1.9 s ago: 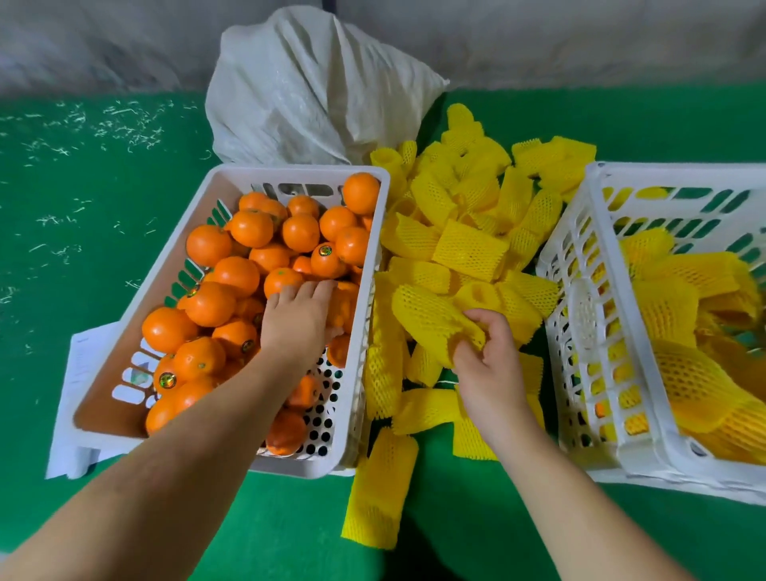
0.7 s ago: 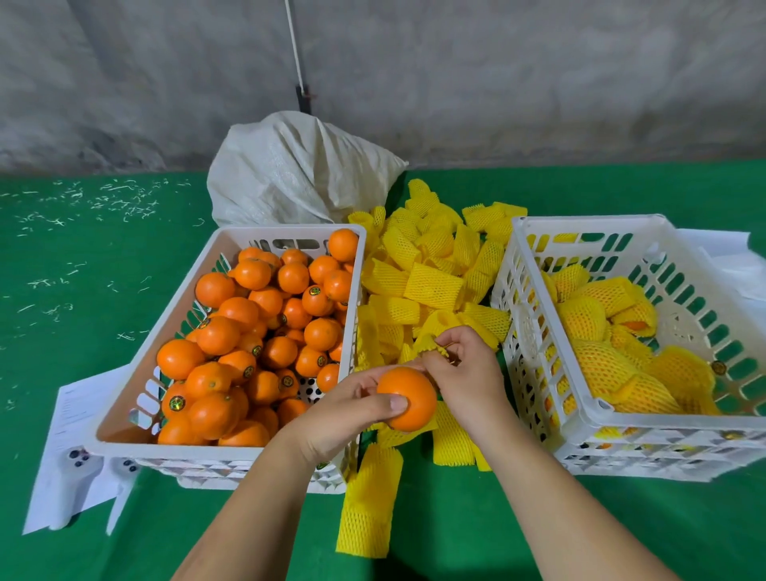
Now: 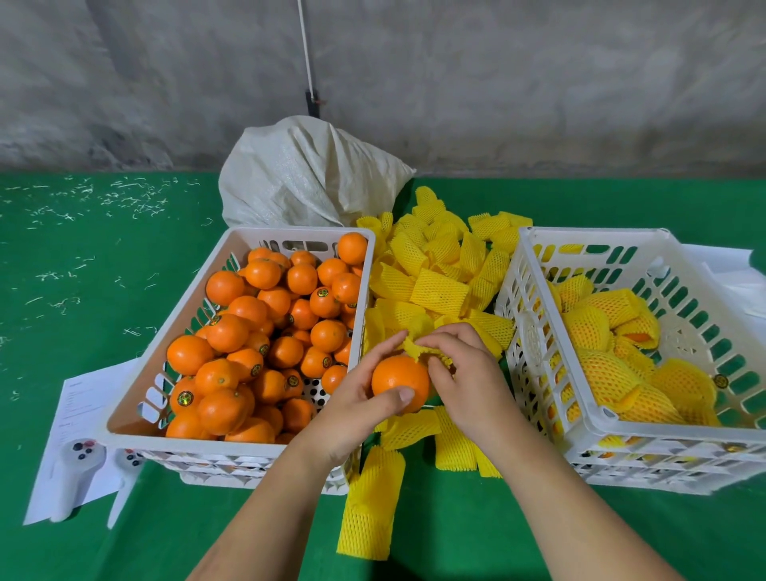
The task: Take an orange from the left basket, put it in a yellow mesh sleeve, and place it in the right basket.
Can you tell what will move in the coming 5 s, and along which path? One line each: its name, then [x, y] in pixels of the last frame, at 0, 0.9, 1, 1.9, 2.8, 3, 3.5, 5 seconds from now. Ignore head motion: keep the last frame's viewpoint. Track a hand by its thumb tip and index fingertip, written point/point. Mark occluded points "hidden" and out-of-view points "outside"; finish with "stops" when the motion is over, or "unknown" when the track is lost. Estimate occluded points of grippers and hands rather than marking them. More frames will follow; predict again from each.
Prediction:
orange: [400, 383] [382, 372] [374, 367] [359, 363] [384, 356] [398, 357] [409, 360] [392, 357]
yellow mesh sleeve: [421, 340] [405, 328] [398, 325] [366, 316] [394, 329] [405, 329] [413, 330] [394, 344]
left hand: [416, 385]/[407, 331] [410, 375]/[378, 320] [402, 365]/[382, 324] [335, 344]/[368, 332] [397, 367]/[377, 331] [409, 382]/[388, 332] [412, 378]/[385, 326] [408, 384]/[377, 332]
right hand: [432, 356]/[416, 339] [406, 370]/[392, 345] [404, 374]/[388, 346] [389, 380]/[390, 343] [421, 368]/[414, 359] [414, 380]/[417, 351] [447, 361]/[434, 346] [412, 377]/[405, 350]

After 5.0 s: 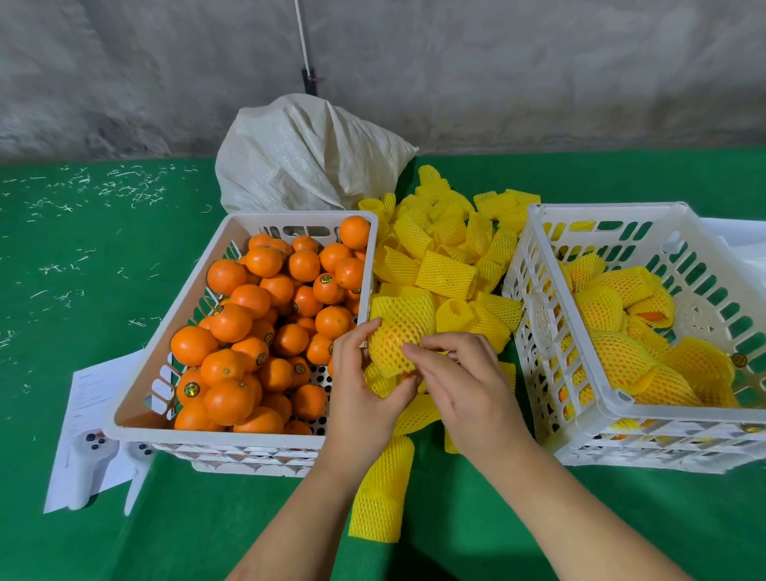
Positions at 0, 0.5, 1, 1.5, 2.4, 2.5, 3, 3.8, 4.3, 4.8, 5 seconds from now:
orange: [399, 346] [395, 345] [392, 349] [411, 350] [651, 333] stops
yellow mesh sleeve: [401, 332] [395, 333] [392, 341] [411, 345] [651, 328] stops
orange: hidden hidden hidden hidden hidden hidden hidden [332, 318] [400, 335] [408, 359] [393, 342]
yellow mesh sleeve: [446, 276] [446, 276] [446, 276] [446, 276] [446, 276] [446, 276] [446, 276] [446, 276] [424, 302] [414, 304] [421, 303]
left hand: [416, 372]/[383, 319] [407, 376]/[373, 326] [407, 374]/[365, 323] [415, 370]/[382, 308] [396, 362]/[387, 326] [398, 365]/[391, 328] [332, 311]/[329, 300] [344, 329]/[333, 304] [404, 342]/[396, 310] [402, 353]/[418, 335] [399, 337]/[389, 315]
right hand: [420, 365]/[412, 337] [425, 368]/[414, 349] [424, 383]/[422, 374] [385, 375]/[430, 312] [633, 345]/[665, 321] [632, 348]/[672, 320] [508, 318]/[508, 284] [436, 322]/[426, 316] [433, 321]/[467, 289] [427, 323]/[428, 307] [437, 332]/[429, 316]

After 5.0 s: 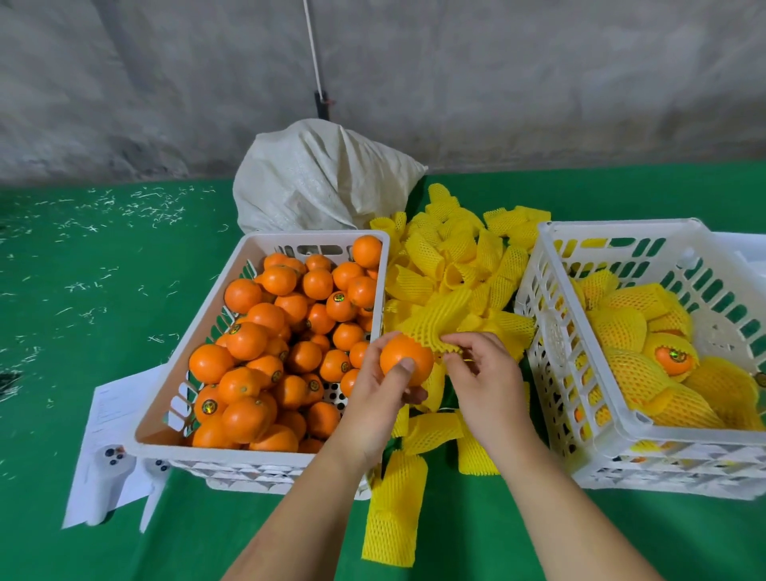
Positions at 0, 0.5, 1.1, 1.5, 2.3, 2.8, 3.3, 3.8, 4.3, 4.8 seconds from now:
orange: [406, 361] [407, 354] [418, 355] [413, 356] [447, 365] [661, 335] [641, 375] [682, 368] stops
yellow mesh sleeve: [433, 321] [422, 324] [424, 338] [416, 346] [448, 359] [665, 330] [643, 371] [679, 365] stops
left hand: [412, 356]/[402, 333] [426, 371]/[402, 328] [425, 368]/[408, 330] [408, 374]/[405, 334] [478, 403]/[429, 339] [635, 392]/[608, 332] [664, 399]/[656, 351] [341, 342]/[354, 320] [355, 388]/[358, 341] [361, 386]/[364, 353]
right hand: [450, 350]/[441, 335] [446, 359]/[436, 337] [447, 372]/[444, 352] [414, 390]/[417, 364] [470, 400]/[497, 337] [654, 359]/[720, 295] [669, 362]/[666, 340] [427, 370]/[424, 333] [404, 357]/[411, 334] [382, 364]/[399, 319]

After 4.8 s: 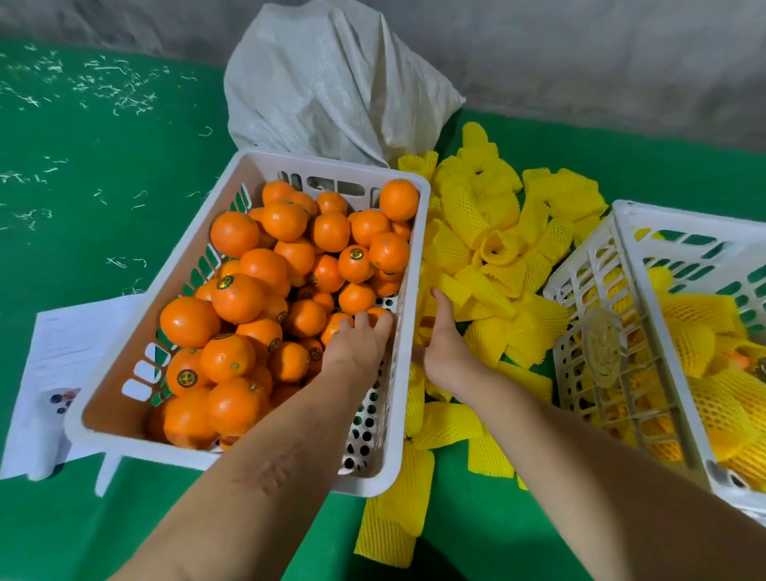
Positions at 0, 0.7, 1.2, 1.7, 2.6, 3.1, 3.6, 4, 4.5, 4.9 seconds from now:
orange: [376, 321] [419, 332] [436, 388] [455, 385] [496, 394] [502, 402] [443, 352] [429, 341] [441, 341] [592, 358]
yellow mesh sleeve: [426, 329] [468, 318] [456, 321] [462, 325] [484, 320] [492, 331] [460, 329] [436, 323] [444, 328] [597, 348]
left hand: [369, 362]/[376, 323] [412, 320]/[425, 320] [441, 352]/[456, 356] [477, 395]/[439, 330] [521, 444]/[500, 390] [539, 468]/[525, 402] [466, 394]/[452, 330] [464, 394]/[422, 340] [471, 401]/[429, 332] [477, 405]/[459, 328]
right hand: [401, 345]/[427, 292] [500, 342]/[504, 318] [473, 338]/[486, 332] [502, 400]/[507, 392] [549, 341]/[550, 332] [525, 342]/[525, 330] [495, 415]/[492, 385] [488, 418]/[465, 386] [515, 409]/[532, 375] [589, 404]/[678, 338]

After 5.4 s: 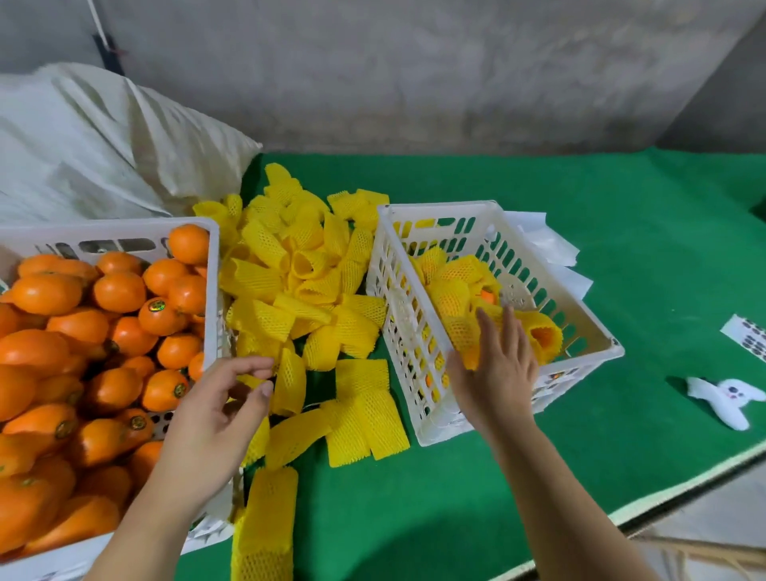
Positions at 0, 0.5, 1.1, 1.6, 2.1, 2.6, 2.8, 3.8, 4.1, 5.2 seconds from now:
orange: [189, 295] [189, 295] [195, 290] [179, 293] [278, 375] [279, 371] [276, 371] [260, 357] [277, 361] [310, 352]
yellow mesh sleeve: [383, 423] [383, 423] [308, 370] [312, 348] [291, 335] [299, 341] [288, 336] [259, 341] [272, 346] [308, 345]
left hand: [267, 385]/[273, 363] [270, 350]/[276, 334] [204, 340]/[197, 281] [201, 300]/[157, 267] [261, 386]/[273, 353] [274, 389]/[264, 349] [289, 394]/[240, 331] [263, 393]/[237, 359] [287, 399]/[257, 344] [303, 406]/[263, 340]
right hand: [453, 347]/[482, 308] [344, 386]/[354, 339] [332, 338]/[330, 323] [333, 303]/[336, 302] [296, 323]/[297, 328] [326, 346]/[310, 338] [320, 350]/[308, 343] [268, 411]/[257, 384] [297, 380]/[267, 339] [271, 388]/[312, 323]

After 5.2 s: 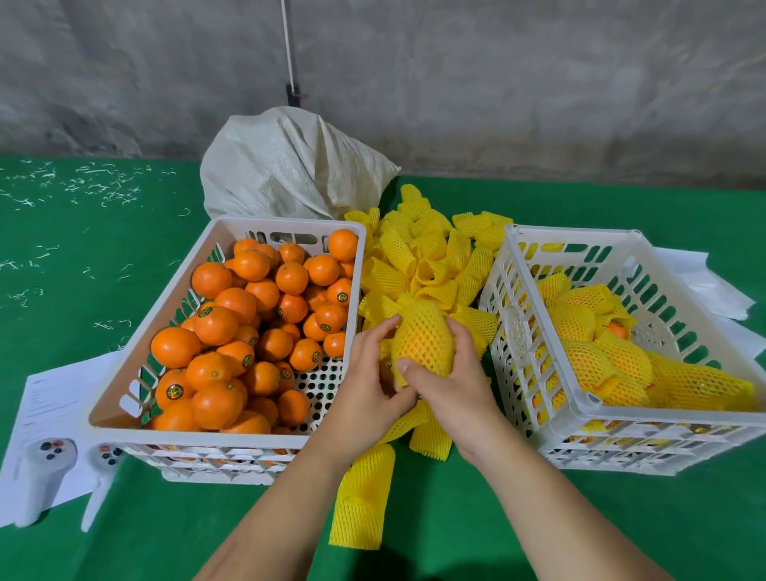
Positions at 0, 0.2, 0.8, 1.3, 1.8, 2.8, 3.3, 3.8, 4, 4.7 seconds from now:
orange: [423, 347] [518, 309] [545, 280] stops
yellow mesh sleeve: [423, 340] [517, 304] [543, 278] stops
orange: hidden hidden hidden hidden [335, 314] [379, 344] [385, 368] [371, 349] [391, 351] [382, 346]
yellow mesh sleeve: hidden hidden hidden hidden [417, 325] [410, 320] [416, 309] [413, 315] [422, 317] [395, 313]
left hand: [421, 381]/[400, 318] [416, 366]/[407, 329] [407, 358]/[408, 339] [344, 299]/[351, 278] [343, 342]/[350, 308] [354, 322]/[362, 311] [392, 373]/[403, 344] [399, 354]/[364, 312] [398, 373]/[388, 321] [390, 367]/[377, 317]
right hand: [401, 358]/[439, 312] [495, 317]/[539, 276] [452, 350]/[473, 303] [394, 347]/[398, 315] [403, 342]/[415, 323] [417, 333]/[413, 300] [408, 328]/[433, 311] [400, 341]/[398, 335] [421, 337]/[416, 324] [411, 348]/[402, 327]

